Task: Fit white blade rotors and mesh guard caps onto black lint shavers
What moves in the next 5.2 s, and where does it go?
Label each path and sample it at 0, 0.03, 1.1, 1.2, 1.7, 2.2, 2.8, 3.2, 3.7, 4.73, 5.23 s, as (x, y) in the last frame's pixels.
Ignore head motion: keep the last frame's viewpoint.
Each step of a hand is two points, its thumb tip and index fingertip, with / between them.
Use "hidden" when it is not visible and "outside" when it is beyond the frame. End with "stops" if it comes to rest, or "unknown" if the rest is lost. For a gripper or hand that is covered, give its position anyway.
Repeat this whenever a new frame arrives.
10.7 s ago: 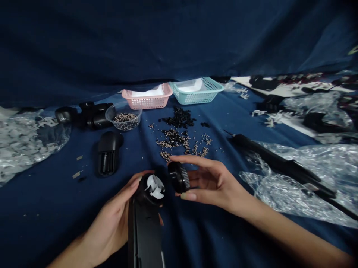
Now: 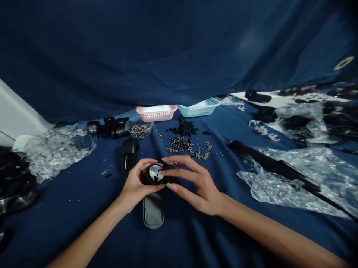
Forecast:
black lint shaver body: (153, 197) (153, 198) (143, 194) (141, 193) (153, 198) (152, 195) (161, 204) (163, 207) (163, 208) (174, 210) (157, 196)
round mesh guard cap: hidden hidden (178, 165) (177, 167) (182, 168) (178, 175) (174, 178) (175, 181) (179, 188) (174, 185) (171, 184)
left hand: (167, 190)/(157, 165) (167, 189)/(157, 165) (158, 181)/(155, 158) (154, 177)/(152, 156) (150, 169)/(158, 162) (156, 168)/(157, 162) (164, 173)/(166, 167) (164, 178)/(166, 170) (163, 191)/(167, 174) (178, 216)/(188, 199) (159, 193)/(163, 169)
right hand: (170, 188)/(161, 176) (171, 183)/(163, 169) (173, 177)/(173, 156) (174, 179)/(172, 158) (177, 180)/(178, 154) (175, 192)/(171, 163) (173, 198)/(168, 166) (172, 202)/(168, 169) (174, 209)/(171, 174) unknown

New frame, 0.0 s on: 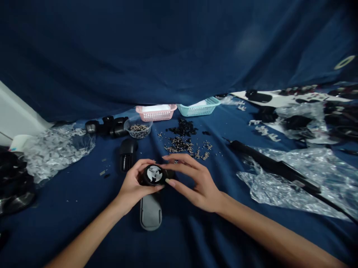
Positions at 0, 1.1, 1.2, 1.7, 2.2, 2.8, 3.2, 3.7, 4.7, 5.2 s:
black lint shaver body: (152, 198) (141, 195) (139, 193) (152, 198) (150, 195) (159, 205) (161, 208) (161, 209) (172, 211) (155, 197)
round mesh guard cap: hidden (177, 165) (176, 167) (181, 168) (177, 174) (173, 178) (174, 181) (178, 188) (172, 185) (170, 184)
left hand: (165, 189)/(156, 165) (157, 181)/(154, 158) (153, 177)/(151, 155) (149, 169)/(157, 162) (154, 168)/(156, 162) (162, 173)/(164, 167) (162, 179)/(164, 170) (161, 191)/(166, 174) (176, 217)/(187, 200) (157, 194)/(160, 170)
right hand: (169, 184)/(161, 169) (172, 177)/(172, 155) (172, 179)/(171, 158) (176, 180)/(177, 153) (173, 192)/(170, 162) (172, 198)/(167, 166) (170, 202)/(167, 169) (172, 210)/(170, 174) unknown

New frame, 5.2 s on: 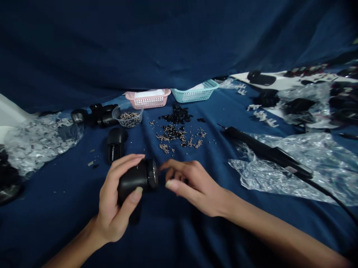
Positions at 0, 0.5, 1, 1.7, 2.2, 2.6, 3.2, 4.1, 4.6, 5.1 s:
black lint shaver body: (133, 189) (134, 210) (143, 212) (109, 236) hidden (118, 231) (145, 229) (151, 205) (154, 175) (149, 168)
round mesh guard cap: (152, 174) (159, 184) (166, 183) (157, 178) (155, 182) (154, 185) (171, 200) (174, 184) (168, 157) (162, 151)
left hand: (137, 185)/(140, 160) (143, 171)/(150, 164) (148, 184)/(159, 172) unknown
right hand: (162, 181)/(158, 178) (164, 192)/(150, 173) (152, 189)/(171, 191) (154, 264)/(125, 225) unknown

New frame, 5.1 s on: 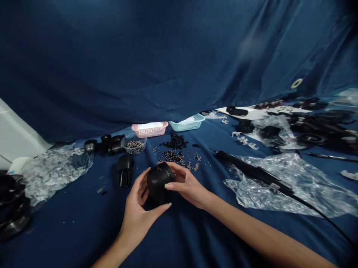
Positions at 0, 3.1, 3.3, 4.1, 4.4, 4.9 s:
black lint shaver body: (125, 170) (125, 170) (125, 170) (162, 201) (166, 205) (172, 222)

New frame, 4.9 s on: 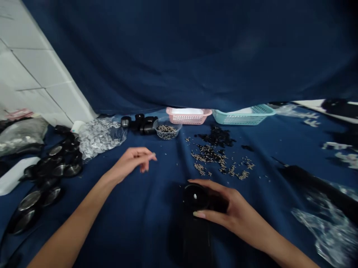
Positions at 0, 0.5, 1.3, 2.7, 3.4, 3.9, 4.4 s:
black lint shaver body: (196, 223) (198, 219) (194, 222) (167, 189) (173, 195) (178, 196) (176, 195)
left hand: (152, 156)/(155, 163) (94, 151)/(89, 148) (120, 168)/(114, 160) (174, 175)/(193, 188) (171, 173)/(193, 191) stops
right hand: (193, 211)/(187, 182) (195, 213)/(189, 183) (194, 210)/(192, 181) (243, 160)/(241, 153) (211, 138)/(212, 135) (205, 145)/(204, 141) (201, 145)/(202, 140)

